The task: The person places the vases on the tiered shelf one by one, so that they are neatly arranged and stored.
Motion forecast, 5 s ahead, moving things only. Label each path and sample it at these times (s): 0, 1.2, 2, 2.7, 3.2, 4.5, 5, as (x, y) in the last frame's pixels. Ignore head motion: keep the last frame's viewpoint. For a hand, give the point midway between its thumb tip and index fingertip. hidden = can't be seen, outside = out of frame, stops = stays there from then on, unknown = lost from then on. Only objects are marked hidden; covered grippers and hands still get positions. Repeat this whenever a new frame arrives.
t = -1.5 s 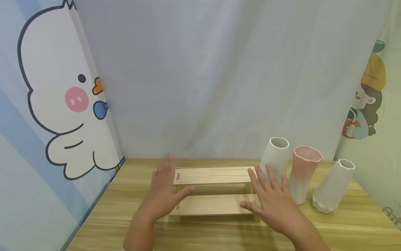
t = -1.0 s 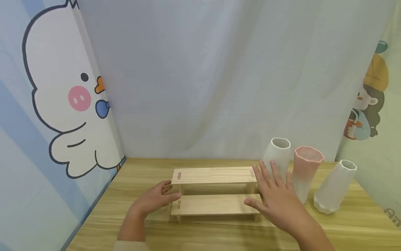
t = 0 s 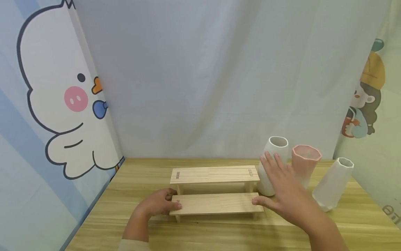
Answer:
right hand: (251, 175) (289, 161) (316, 151) (339, 147) (345, 150) (336, 154) (332, 155)

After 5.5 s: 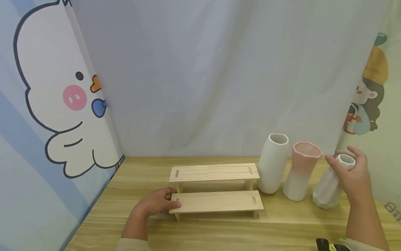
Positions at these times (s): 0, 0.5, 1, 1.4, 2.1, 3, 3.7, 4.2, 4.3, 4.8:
white faceted tapered vase: (332, 183) (332, 183) (338, 184) (341, 183) (330, 189) (309, 201) (291, 206) (281, 207) (278, 206) (266, 201)
right hand: (329, 150) (323, 156) (332, 155) (332, 153) (319, 155) (295, 170) (280, 176) (269, 176) (267, 176) (255, 171)

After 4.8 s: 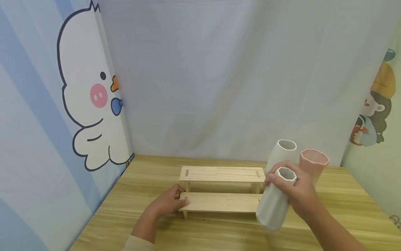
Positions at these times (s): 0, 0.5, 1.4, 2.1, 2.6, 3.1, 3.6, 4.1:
white faceted tapered vase: (275, 200) (265, 196) (249, 186) (236, 182) (229, 181) (220, 179) (212, 179) (206, 178)
right hand: (264, 173) (254, 169) (237, 160) (226, 156) (218, 155) (209, 155) (200, 155) (193, 155)

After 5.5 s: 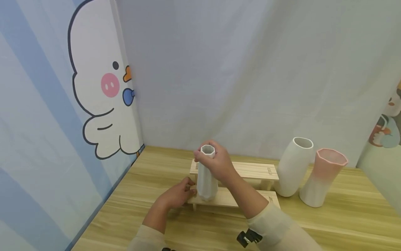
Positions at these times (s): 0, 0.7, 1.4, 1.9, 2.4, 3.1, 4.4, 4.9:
right hand: (195, 151) (194, 150) (194, 150) (194, 150) (194, 150) (193, 151) (211, 139) (221, 139)

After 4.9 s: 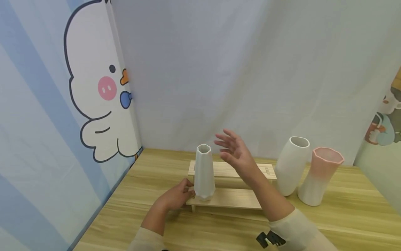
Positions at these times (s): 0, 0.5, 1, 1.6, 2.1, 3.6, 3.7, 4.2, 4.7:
right hand: (218, 140) (227, 142) (236, 143) (247, 145) (255, 147) (287, 147) (288, 146) (298, 145) (307, 146)

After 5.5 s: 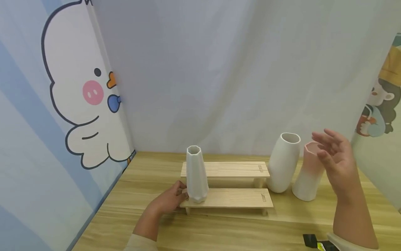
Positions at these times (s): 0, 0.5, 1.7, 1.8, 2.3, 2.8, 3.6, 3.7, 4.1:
right hand: (312, 139) (319, 139) (322, 142) (321, 142) (317, 143) (315, 144) (312, 144) stops

